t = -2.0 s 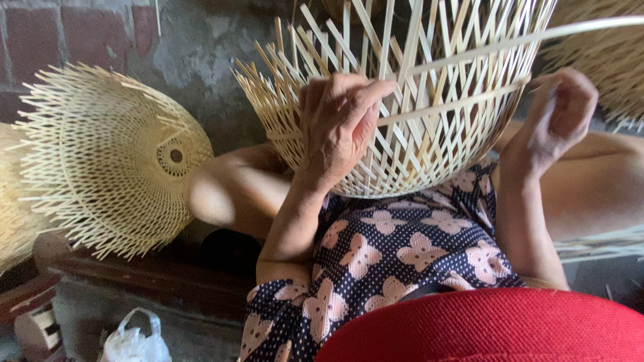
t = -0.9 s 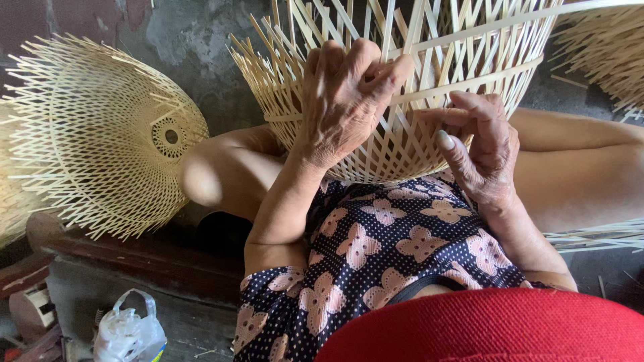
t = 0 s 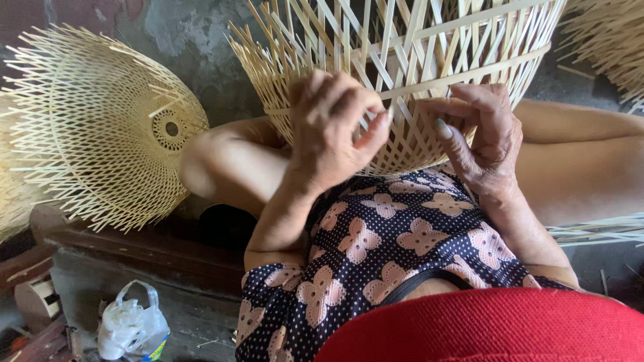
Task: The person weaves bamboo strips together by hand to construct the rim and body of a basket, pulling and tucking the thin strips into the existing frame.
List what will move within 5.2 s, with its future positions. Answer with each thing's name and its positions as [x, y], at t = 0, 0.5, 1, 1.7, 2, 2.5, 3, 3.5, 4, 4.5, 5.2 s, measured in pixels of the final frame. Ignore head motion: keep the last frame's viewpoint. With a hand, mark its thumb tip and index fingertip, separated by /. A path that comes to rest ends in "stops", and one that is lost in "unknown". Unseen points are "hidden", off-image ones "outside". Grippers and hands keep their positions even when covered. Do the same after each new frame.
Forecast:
unfinished woven bamboo basket: [397, 78] [397, 78] [408, 79] [414, 58] [432, 71] [417, 76] [432, 71] [414, 32] [386, 82] stops
long bamboo weaving strip: [488, 15] [488, 15] [546, 8] outside outside outside outside outside [539, 13] [530, 12] [524, 2]
left hand: [388, 106]/[369, 112] [390, 111]/[378, 115] [403, 56]/[389, 70] [395, 51]/outside [389, 55]/[377, 29] [355, 34]/[335, 13] [362, 46]/[338, 36] [399, 17]/[394, 5] [391, 63]/[371, 54] [399, 76]/[368, 44] [378, 67]/[362, 27]
right hand: [438, 126]/[457, 89] [437, 124]/[456, 93] [438, 125]/[453, 96] [517, 26]/outside [426, 16]/[428, 5] [387, 54]/[398, 32] [440, 8]/outside [443, 19]/outside [418, 24]/[421, 32] [464, 22]/outside [420, 94]/[450, 43]

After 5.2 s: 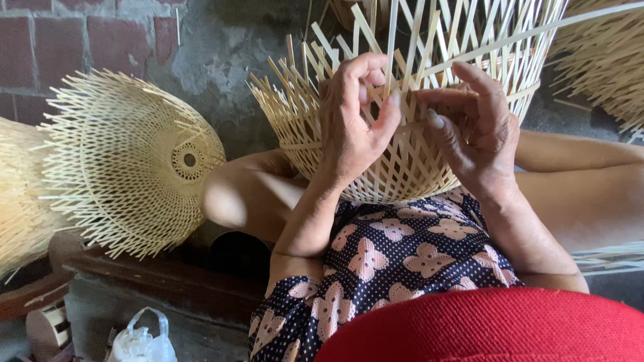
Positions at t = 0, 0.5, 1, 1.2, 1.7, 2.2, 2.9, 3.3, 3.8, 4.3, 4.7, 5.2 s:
long bamboo weaving strip: [523, 35] [522, 47] [511, 42] [488, 42] [487, 47] [491, 45] [520, 49] [526, 59] [528, 52] [532, 58] [521, 47] [503, 57]
left hand: [392, 92]/[379, 57] [365, 94]/[367, 65] [367, 88]/[372, 58] [391, 96]/[381, 59] [402, 92]/[394, 58] [401, 93]/[397, 64] [402, 89]/[416, 72] [401, 90]/[414, 78] [399, 85]/[412, 74] [427, 96]/[411, 81] [420, 84]/[411, 76] [414, 84]/[411, 70]
right hand: [431, 115]/[459, 70] [414, 132]/[441, 77] [412, 129]/[439, 71] [411, 137]/[433, 83] [480, 102]/[489, 96] [486, 67]/[490, 55] [457, 87]/[477, 58] [431, 79]/[435, 49] [423, 100]/[433, 81] [472, 70]/[480, 66] [451, 85]/[457, 77] [464, 65]/[478, 62]

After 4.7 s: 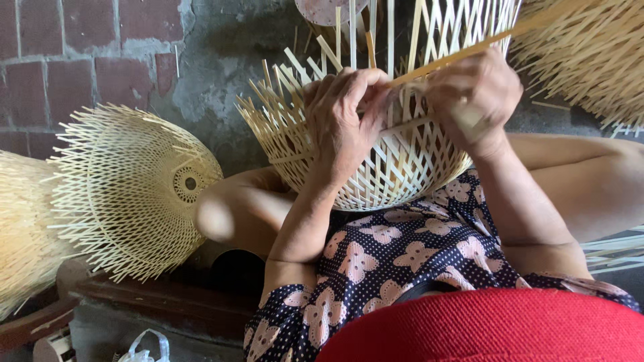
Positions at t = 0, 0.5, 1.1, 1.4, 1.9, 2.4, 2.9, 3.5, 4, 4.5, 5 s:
long bamboo weaving strip: [483, 44] [471, 56] [451, 63] [449, 65] [447, 65] [446, 67] [449, 63] [450, 62] [447, 64] [450, 61] [453, 60]
left hand: [394, 87]/[384, 80] [387, 87]/[383, 74] [375, 83]/[363, 65] [389, 68]/[358, 53] [387, 79]/[358, 77] [385, 79]/[364, 57] [392, 74]/[373, 70] [384, 68]/[365, 55] [402, 64]/[386, 55] [395, 61]/[363, 11] [355, 115]/[332, 89]
right hand: [426, 85]/[430, 77] [436, 66]/[448, 62] [429, 72]/[440, 72] [432, 75]/[440, 74] [430, 75]/[439, 73] [427, 77]/[435, 75] [425, 73]/[435, 73] [423, 75]/[433, 73] [421, 75]/[434, 73] [420, 75]/[432, 74] [433, 66]/[441, 68]

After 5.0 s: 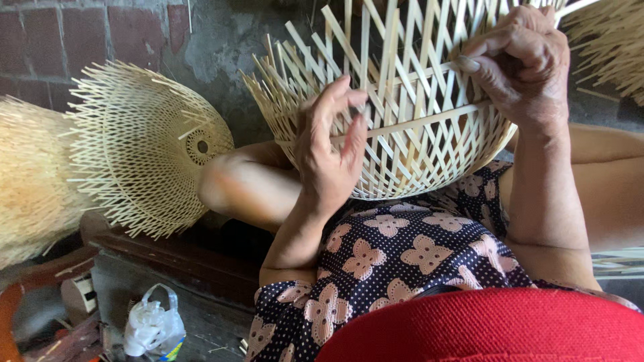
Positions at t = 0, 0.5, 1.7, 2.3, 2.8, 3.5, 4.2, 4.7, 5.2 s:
unfinished woven bamboo basket: [394, 103] [380, 106] [406, 102] [392, 110] [407, 96] [380, 113] [375, 113] [369, 122] [365, 131]
long bamboo weaving strip: [483, 52] [489, 51] [468, 55] [468, 55] [468, 55] [498, 58] [495, 64] [548, 49] [576, 45]
left hand: [366, 110]/[343, 81] [371, 110]/[359, 94] [318, 117]/[292, 102] [277, 110]/[278, 105] [297, 126]/[266, 100] [399, 143]/[360, 87] [399, 143]/[362, 96] [399, 150]/[363, 96] [381, 131]/[357, 106]
right hand: [459, 59]/[468, 62] [447, 67]/[465, 49] [598, 42]/[610, 23] [555, 51]/[530, 39] [574, 43]/[548, 26] [427, 81]/[429, 56] [411, 89]/[416, 67] [383, 104]/[387, 86] [365, 116]/[369, 84]

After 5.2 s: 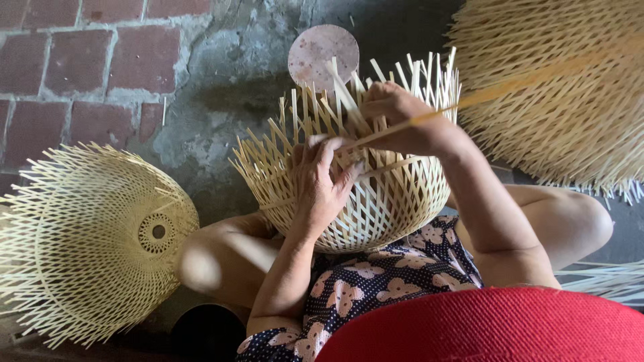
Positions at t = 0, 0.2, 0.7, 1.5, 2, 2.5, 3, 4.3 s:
unfinished woven bamboo basket: [350, 166] [349, 166] [359, 167] [371, 155] [354, 160] [350, 147] [352, 159] [352, 161]
long bamboo weaving strip: [483, 96] [485, 108] [472, 102] [440, 55] [520, 110] [470, 92] [475, 109] [469, 107]
left hand: [362, 166]/[343, 146] [360, 161]/[341, 146] [340, 164]/[324, 146] [334, 143]/[326, 134] [337, 150]/[328, 143] [320, 140]/[320, 132] [337, 131]/[324, 114] [353, 113]/[344, 114]
right hand: [349, 154]/[350, 130] [346, 160]/[346, 138] [344, 131]/[341, 122] [350, 149]/[346, 127] [373, 125]/[377, 114] [391, 117]/[398, 114] [384, 134]/[389, 131] [386, 130]/[393, 128]

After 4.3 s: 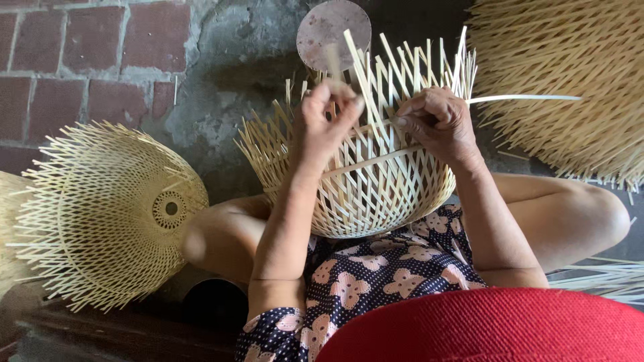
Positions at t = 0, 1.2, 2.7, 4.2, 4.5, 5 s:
unfinished woven bamboo basket: [360, 151] [362, 153] [370, 147] [357, 149] [375, 167] [358, 147]
long bamboo weaving strip: [488, 99] [490, 101] [487, 90] [475, 101] [480, 102] [456, 95]
left hand: [363, 100]/[354, 101] [374, 111]/[351, 74] [391, 158]/[375, 122] [376, 120]/[367, 120] [394, 137]/[386, 137] [371, 131]/[368, 123]
right hand: [397, 119]/[405, 118] [395, 121]/[404, 119] [395, 117]/[394, 103] [410, 105]/[417, 105] [425, 130]/[434, 132] [423, 99]/[434, 99]

